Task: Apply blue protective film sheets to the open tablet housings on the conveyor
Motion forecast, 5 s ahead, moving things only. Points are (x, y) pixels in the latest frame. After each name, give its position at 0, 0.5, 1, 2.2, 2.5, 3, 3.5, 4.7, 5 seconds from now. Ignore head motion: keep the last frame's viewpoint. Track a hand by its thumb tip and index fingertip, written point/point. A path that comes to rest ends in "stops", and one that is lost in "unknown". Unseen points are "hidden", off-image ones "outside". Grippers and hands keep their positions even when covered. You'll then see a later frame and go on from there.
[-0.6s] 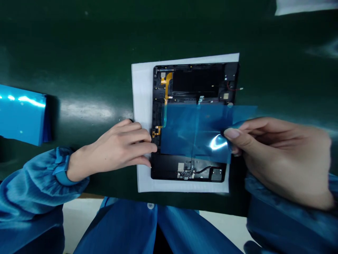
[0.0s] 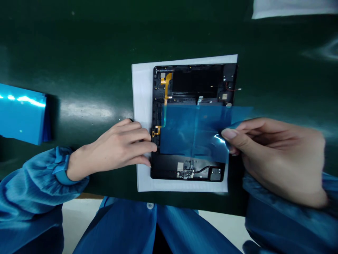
translucent blue film sheet: (197, 131) (196, 131) (194, 131) (198, 128) (195, 130) (195, 130) (195, 130) (195, 130) (188, 126)
left hand: (154, 166)/(153, 149) (154, 166)/(152, 150) (154, 165)/(153, 150) (187, 128)/(209, 133) (164, 133)/(172, 99) (165, 162)/(166, 93) (155, 162)/(161, 97) (172, 86)/(166, 69) (188, 57)/(185, 51)
right hand: (217, 131)/(224, 131) (218, 130)/(223, 132) (214, 131)/(220, 132) (233, 118)/(234, 122) (186, 154)/(179, 143) (175, 150)/(170, 124) (187, 141)/(185, 122) (224, 150)/(218, 139) (217, 138)/(221, 119)

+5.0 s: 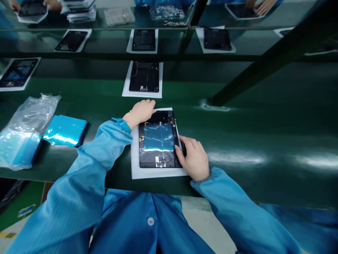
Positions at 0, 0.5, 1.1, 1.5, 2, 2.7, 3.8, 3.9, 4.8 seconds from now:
open black tablet housing with white liner: (159, 138) (156, 126) (183, 78) (172, 74) stops
open black tablet housing with white liner: (145, 76) (145, 76) (135, 79) (131, 82) (144, 137) (152, 138) stops
translucent blue film sheet: (158, 138) (157, 127) (183, 78) (172, 74) stops
translucent blue film sheet: hidden hidden hidden hidden hidden hidden (78, 131) (82, 121) (132, 147)
pale blue film backing sheet: hidden hidden hidden hidden hidden hidden (118, 160) (93, 191) hidden
left hand: (154, 110)/(153, 108) (147, 93)/(147, 96) (117, 85)/(117, 85) (113, 83)/(112, 85) (104, 139)/(98, 137) (82, 135)/(79, 130) (67, 134)/(68, 139) (60, 130)/(61, 135) (129, 169)/(126, 169)
right hand: (177, 145)/(176, 136) (175, 133)/(173, 138) (197, 75)/(199, 82) (160, 94)/(157, 103) (160, 135)/(157, 138) (146, 158)/(145, 149) (124, 177)/(124, 173) (111, 205)/(103, 200) unknown

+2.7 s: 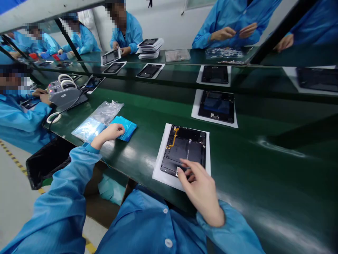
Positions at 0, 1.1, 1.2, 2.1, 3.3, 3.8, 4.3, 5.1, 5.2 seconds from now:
translucent blue film sheet: hidden (132, 128) (138, 122) (168, 154) (202, 150) (200, 161) (202, 166) stops
pale blue film backing sheet: hidden (153, 160) (130, 175) hidden hidden hidden hidden hidden hidden
left hand: (128, 132)/(127, 128) (125, 128)/(124, 132) (122, 124)/(122, 127) (160, 172)/(158, 171) (168, 155)/(170, 153) (172, 172)/(169, 172) stops
right hand: (180, 168)/(179, 161) (155, 176)/(155, 173) (140, 193)/(136, 185) unknown

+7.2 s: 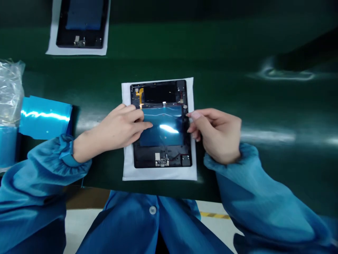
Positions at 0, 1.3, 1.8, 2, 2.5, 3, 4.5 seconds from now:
translucent blue film sheet: (162, 126) (152, 119) stops
left hand: (144, 129)/(151, 125) (135, 138)/(129, 94) (135, 136)/(129, 93) (135, 137)/(128, 92) (134, 136)/(127, 92) (133, 95)/(132, 78) (144, 77)/(144, 76)
right hand: (189, 114)/(187, 118) (141, 140)/(139, 120) (150, 133)/(152, 118) (164, 139)/(165, 125) (157, 146)/(161, 122) (169, 110)/(164, 103) (137, 153)/(139, 132)

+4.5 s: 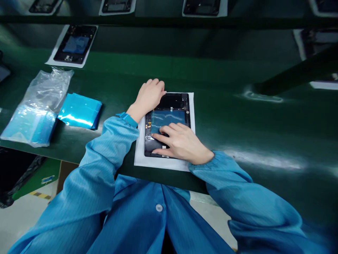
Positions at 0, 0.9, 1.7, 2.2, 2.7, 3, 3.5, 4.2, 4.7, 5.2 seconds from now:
open black tablet housing with white liner: (168, 126) (168, 126) (165, 119) (166, 105) (178, 35) (141, 40) stops
open black tablet housing with white liner: (322, 53) (322, 53) (322, 53) (322, 53) (322, 53) (322, 53) (322, 53) (259, 43) (196, 73) (163, 126)
translucent blue film sheet: (168, 121) (168, 121) (165, 122) (165, 111) (178, 37) (141, 40) stops
left hand: (163, 91)/(162, 90) (163, 91)/(164, 89) (167, 80)/(169, 80) (165, 54)/(165, 52) (140, 75)/(136, 71) (142, 79)/(139, 76) (140, 78)/(138, 77) (143, 80)/(143, 77) (173, 72)/(172, 88) (153, 134)/(149, 135)
right hand: (152, 150)/(154, 134) (157, 135)/(157, 132) (192, 115)/(204, 100) (191, 128)/(195, 135) (196, 51)/(199, 52) (204, 74)/(202, 65) (202, 81)/(201, 74) (235, 69)/(236, 69) (176, 88)/(173, 85) (163, 138)/(165, 136)

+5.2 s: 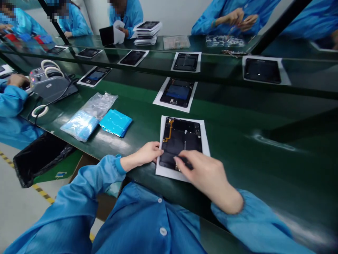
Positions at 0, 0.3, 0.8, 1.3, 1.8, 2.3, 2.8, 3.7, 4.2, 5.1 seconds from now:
translucent blue film sheet: hidden hidden hidden (148, 142) (164, 148) (149, 96) (154, 127) (165, 158) (183, 150) (191, 155)
left hand: (170, 151)/(166, 152) (141, 139)/(136, 136) (123, 125)/(121, 126) (141, 142)/(138, 144) (161, 163)/(160, 167) (139, 97)/(134, 99) (142, 128)/(138, 129) (163, 152)/(164, 143) (175, 138)/(176, 125) (164, 165)/(163, 161)
right hand: (179, 155)/(180, 154) (211, 142)/(210, 140) (207, 145)/(205, 140) (175, 158)/(176, 147) (165, 168)/(163, 168) (133, 185)/(131, 186) unknown

